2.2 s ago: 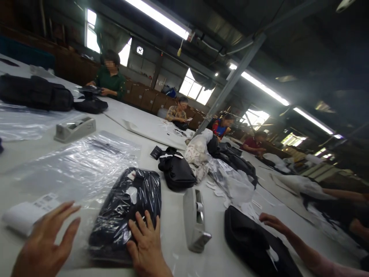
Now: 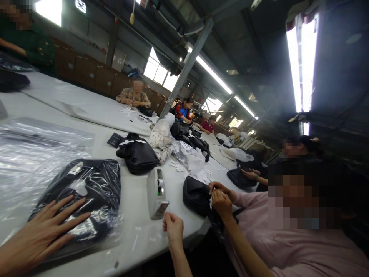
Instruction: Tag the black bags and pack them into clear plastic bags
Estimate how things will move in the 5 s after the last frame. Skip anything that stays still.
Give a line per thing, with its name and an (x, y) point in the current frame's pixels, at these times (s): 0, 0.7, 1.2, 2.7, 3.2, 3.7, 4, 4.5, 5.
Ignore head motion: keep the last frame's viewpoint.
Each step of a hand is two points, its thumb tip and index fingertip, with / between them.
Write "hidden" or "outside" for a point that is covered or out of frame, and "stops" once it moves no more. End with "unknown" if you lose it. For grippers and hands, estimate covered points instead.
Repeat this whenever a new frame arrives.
black bag wrapped in clear plastic: (81, 204) (79, 201) (79, 200) hidden hidden hidden (74, 204) (68, 203) (71, 202)
right hand: (165, 211)/(162, 220) (104, 210)/(105, 212) (106, 194)/(113, 190) (161, 191)/(162, 198) (165, 208)/(165, 213) (161, 213)/(160, 223) (95, 212)/(94, 223) (47, 212)/(49, 209) (59, 187)/(70, 183)

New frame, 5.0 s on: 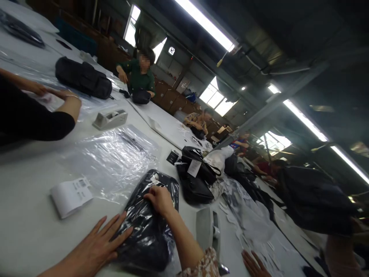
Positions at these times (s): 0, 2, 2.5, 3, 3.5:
black bag wrapped in clear plastic: (149, 221) (163, 221) (159, 222) (166, 234) (166, 234)
roll of white barcode labels: (72, 196) (72, 196) (80, 203) (110, 240) (105, 249)
left hand: (109, 245)/(131, 231) (124, 237)/(133, 222) (83, 191)/(80, 176) (116, 228)/(115, 231) (118, 226)/(112, 236)
right hand: (144, 199)/(149, 198) (156, 216)/(164, 202) (158, 216)/(166, 202) (130, 222)/(129, 215) (130, 228)/(124, 228)

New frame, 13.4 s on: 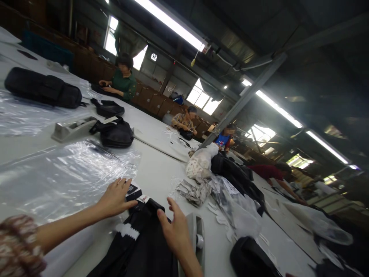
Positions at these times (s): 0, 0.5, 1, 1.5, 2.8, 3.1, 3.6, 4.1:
black sling bag: (144, 246) (139, 238) (135, 244) (137, 247) (149, 251) (142, 260) (146, 261) (142, 265)
bunch of paper hang tags: (135, 195) (136, 194) (144, 191) (129, 213) (124, 230) (125, 226) (125, 237) (146, 235)
left hand: (134, 199)/(130, 179) (130, 200)/(136, 189) (128, 197)/(136, 199) (131, 190)/(130, 193) (126, 220)/(131, 220) (125, 215)/(130, 215) (129, 232)/(130, 226) (157, 226)/(153, 234)
right hand: (163, 208)/(168, 196) (145, 199)/(143, 195) (151, 199)/(148, 185) (141, 212)/(135, 210) (140, 225)/(141, 228) (145, 233)/(145, 237) (168, 246)/(165, 266) (154, 267)/outside

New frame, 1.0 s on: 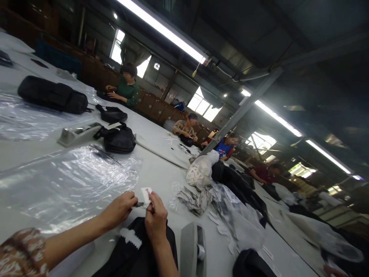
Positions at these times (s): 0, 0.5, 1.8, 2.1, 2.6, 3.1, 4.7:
black sling bag: (135, 252) (137, 256) (148, 261) (140, 269) (143, 270) (139, 273) outside
bunch of paper hang tags: (145, 198) (129, 220) (124, 238) (125, 234) (125, 246) (145, 245) (138, 231)
left hand: (129, 204)/(137, 206) (133, 196)/(132, 199) (128, 227)/(132, 228) (127, 222)/(132, 222) (130, 240)/(131, 234) (158, 234)/(154, 242) outside/(103, 257)
right hand: (153, 206)/(150, 192) (142, 220)/(136, 217) (141, 233)/(142, 236) (146, 241)/(146, 245) (169, 255)/(166, 276) outside unknown

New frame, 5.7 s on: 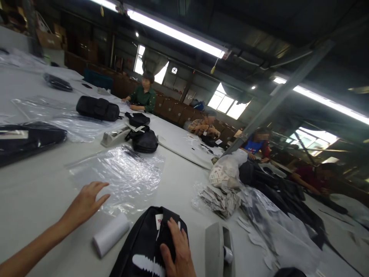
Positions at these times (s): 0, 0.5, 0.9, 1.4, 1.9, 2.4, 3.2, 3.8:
black sling bag: (151, 248) (156, 236) (157, 225) stops
clear plastic bag: (118, 178) (122, 177) (119, 180) (118, 183) (119, 188) (133, 191) (138, 202) (126, 197)
left hand: (109, 196)/(109, 187) (111, 173)/(106, 179) (129, 171)/(125, 175) (118, 164)/(116, 171) (127, 162)/(127, 166) (140, 180)/(138, 177) (129, 208)/(123, 205) (116, 173)/(136, 160)
right hand: (165, 243)/(169, 220) (169, 220)/(168, 211) (126, 179)/(133, 163) (133, 169)/(129, 171) (138, 173)/(135, 175) (158, 177)/(153, 180) unknown

